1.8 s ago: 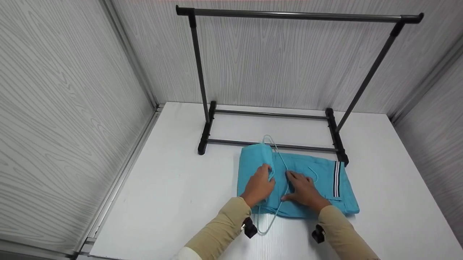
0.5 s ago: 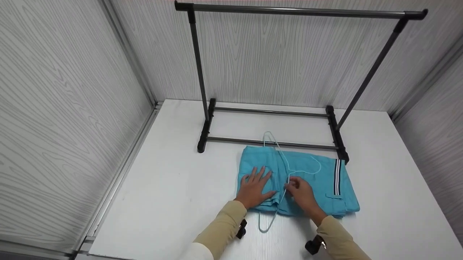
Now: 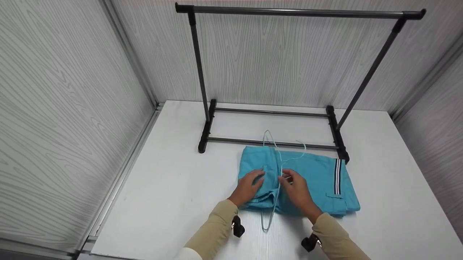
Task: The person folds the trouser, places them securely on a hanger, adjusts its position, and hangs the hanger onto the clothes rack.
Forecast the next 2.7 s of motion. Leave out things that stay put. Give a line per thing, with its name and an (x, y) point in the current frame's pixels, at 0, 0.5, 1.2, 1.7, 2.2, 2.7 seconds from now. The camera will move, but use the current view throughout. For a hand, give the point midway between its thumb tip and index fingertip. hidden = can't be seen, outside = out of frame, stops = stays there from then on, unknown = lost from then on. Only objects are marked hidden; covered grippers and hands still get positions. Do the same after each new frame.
light teal wire hanger: (281, 166) (268, 168) (243, 167) (240, 170) (241, 168) (248, 169)
left hand: (261, 171) (260, 177) (240, 160) (237, 164) (238, 162) (245, 162)
right hand: (277, 170) (263, 168) (263, 168) (269, 168) (264, 155) (283, 139)

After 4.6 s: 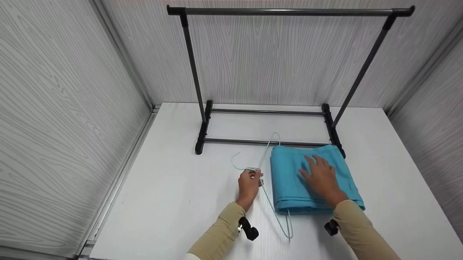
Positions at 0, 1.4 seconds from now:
right hand: (300, 159) (318, 168)

